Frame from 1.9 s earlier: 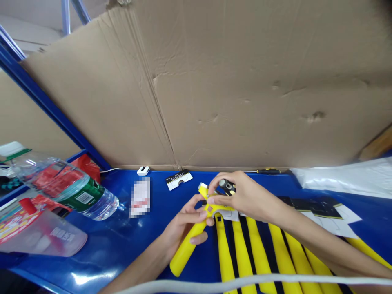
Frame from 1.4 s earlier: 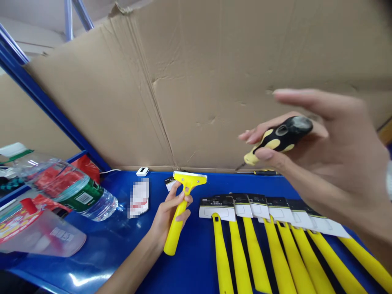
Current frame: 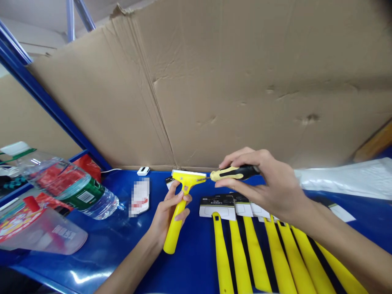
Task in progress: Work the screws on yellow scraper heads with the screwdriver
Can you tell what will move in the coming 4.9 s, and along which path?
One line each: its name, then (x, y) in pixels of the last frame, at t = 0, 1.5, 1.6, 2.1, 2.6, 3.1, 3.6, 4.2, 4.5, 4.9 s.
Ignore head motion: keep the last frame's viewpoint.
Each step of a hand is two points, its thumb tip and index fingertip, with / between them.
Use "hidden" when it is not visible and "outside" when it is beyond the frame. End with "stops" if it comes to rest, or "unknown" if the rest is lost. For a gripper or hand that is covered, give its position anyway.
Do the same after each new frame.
black and yellow screwdriver: (232, 173) (228, 174) (229, 173) (224, 180) (232, 174) (221, 183) (231, 177) (226, 178) stops
right hand: (220, 183)/(228, 169) (220, 179)/(227, 174) (220, 178)/(227, 174) (230, 186)/(217, 184) (220, 176)/(231, 175) (241, 185)/(218, 193) (224, 183)/(225, 178) (223, 183)/(219, 177) (222, 185)/(216, 174) (222, 180)/(220, 175)

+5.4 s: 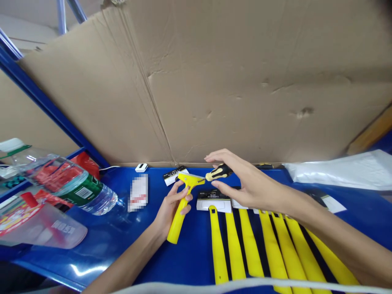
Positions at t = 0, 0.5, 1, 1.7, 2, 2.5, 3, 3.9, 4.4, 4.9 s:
black and yellow screwdriver: (218, 172) (215, 178) (217, 175) (218, 172) (218, 170) (222, 171) (224, 167) (218, 171) (218, 174) (212, 178)
right hand: (214, 180)/(208, 167) (211, 183)/(209, 176) (213, 183)/(208, 173) (213, 180)/(209, 165) (214, 179)/(209, 169) (214, 178)/(214, 167) (215, 173)/(220, 166) (213, 177)/(216, 168) (213, 182)/(212, 170) (212, 186)/(206, 181)

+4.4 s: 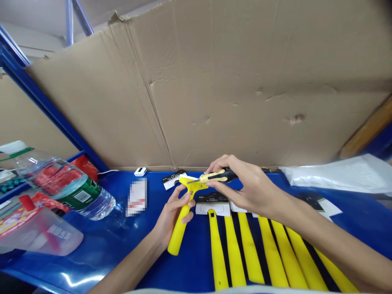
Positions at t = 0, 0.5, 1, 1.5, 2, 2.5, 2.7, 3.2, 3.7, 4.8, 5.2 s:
black and yellow screwdriver: (217, 176) (211, 180) (210, 184) (212, 187) (214, 188) (209, 176) (206, 178) (211, 175) (210, 177) stops
right hand: (212, 184)/(211, 172) (212, 188)/(205, 183) (206, 192)/(204, 182) (208, 195)/(201, 183) (207, 197)/(207, 186) (206, 183)/(203, 178) (201, 182)/(200, 179) (205, 183)/(204, 173) (204, 187)/(202, 175) (202, 190)/(196, 176) (202, 191)/(195, 175)

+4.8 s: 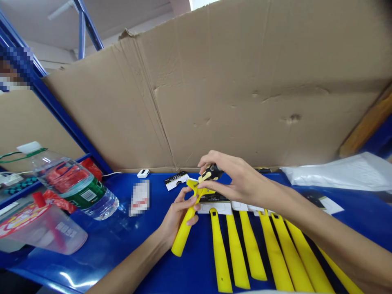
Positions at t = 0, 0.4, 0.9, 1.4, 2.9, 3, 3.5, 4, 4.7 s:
black and yellow screwdriver: (209, 173) (210, 174) (208, 173) (231, 149) hidden (183, 174) (196, 185) (219, 203) (220, 180)
yellow scraper: (187, 217) (187, 217) (187, 215) (182, 209) (163, 190) (162, 190) (157, 197) (176, 170) (198, 195)
black and white packaging card: (176, 180) (176, 180) (176, 180) (176, 180) hidden (176, 184) (199, 194) (202, 187) (192, 185)
left hand: (198, 197)/(191, 189) (197, 197)/(191, 188) (196, 195)/(191, 187) (189, 193)/(183, 182) (159, 175)/(159, 164) (158, 176)/(159, 163) (157, 180)/(161, 164) (167, 162)/(165, 160) (185, 176)/(190, 170)
right hand: (203, 185)/(197, 171) (203, 185)/(196, 170) (205, 183)/(195, 167) (219, 155)/(225, 132) unknown

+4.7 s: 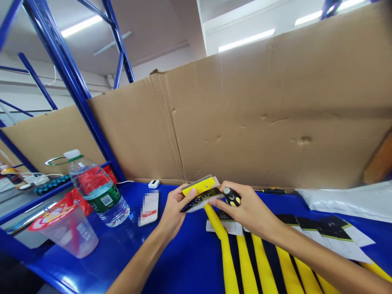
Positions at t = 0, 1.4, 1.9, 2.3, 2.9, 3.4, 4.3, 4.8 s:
black and yellow screwdriver: (231, 196) (243, 179) (243, 191) (238, 216) (240, 202) (246, 179) (281, 173) (288, 171)
yellow scraper: (208, 209) (193, 218) (192, 217) (186, 227) (192, 237) (202, 220) (192, 216) (195, 219)
black and white packaging card: (202, 198) (201, 183) (203, 188) (184, 199) (199, 202) (216, 187) (190, 178) (197, 184)
left hand: (197, 189)/(201, 183) (197, 191)/(203, 200) (197, 189)/(203, 206) (192, 206)/(194, 219) (195, 213)/(205, 236) (209, 202)/(212, 198) (190, 187)/(198, 201) (198, 190)/(200, 197)
right hand: (211, 199)/(218, 201) (223, 183)/(224, 180) (221, 197)/(216, 195) (221, 220)/(205, 210) (219, 203)/(222, 205) (226, 182)/(226, 179) (244, 177)/(241, 174) (250, 175)/(252, 173)

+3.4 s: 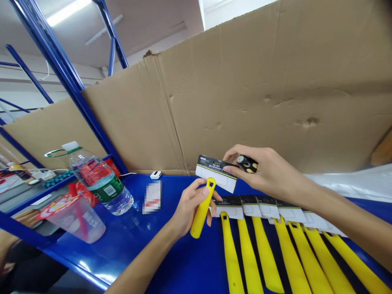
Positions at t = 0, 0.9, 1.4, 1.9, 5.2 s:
black and yellow screwdriver: (247, 163) (285, 152) (293, 150) outside (282, 242)
yellow scraper: (203, 206) (193, 202) (196, 205) (215, 233) (169, 207)
black and white packaging card: (216, 173) (190, 166) (197, 172) (211, 193) (178, 186)
left hand: (209, 188)/(212, 185) (190, 174)/(199, 188) (198, 177)/(201, 184) (217, 198)/(215, 198) unknown
right hand: (226, 167)/(226, 164) (244, 159)/(241, 157) (251, 157)/(253, 156) (376, 107)/(362, 104) (285, 237)/(256, 221)

